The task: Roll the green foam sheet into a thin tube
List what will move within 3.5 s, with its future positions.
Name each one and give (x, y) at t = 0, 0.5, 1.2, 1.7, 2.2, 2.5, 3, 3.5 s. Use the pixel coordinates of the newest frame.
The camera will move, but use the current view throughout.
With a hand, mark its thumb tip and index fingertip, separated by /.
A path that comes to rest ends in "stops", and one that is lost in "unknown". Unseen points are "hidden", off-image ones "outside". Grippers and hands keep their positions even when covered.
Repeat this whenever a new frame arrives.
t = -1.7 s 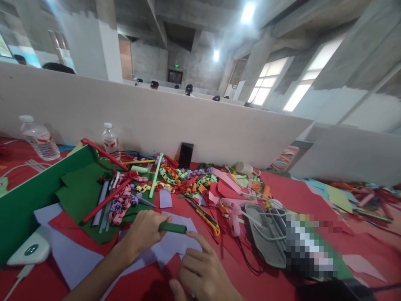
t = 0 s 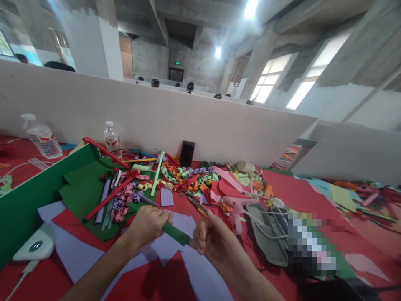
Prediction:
rolled green foam tube: (165, 226) (159, 223) (157, 220) (159, 221) (161, 222) (166, 221) (175, 206) (175, 215)
left hand: (168, 213)/(164, 222) (170, 213)/(161, 228) (165, 208)/(162, 217) (166, 210)/(162, 219) (167, 215)/(167, 220) (166, 210)/(171, 210) (176, 204)/(176, 201) (175, 207)/(173, 207)
right hand: (208, 209)/(205, 238) (191, 245)/(183, 231) (191, 250)/(181, 231) (187, 240)/(186, 222) (180, 230)/(178, 228) (178, 227)/(175, 232) (188, 220)/(182, 228) (191, 165)/(197, 162)

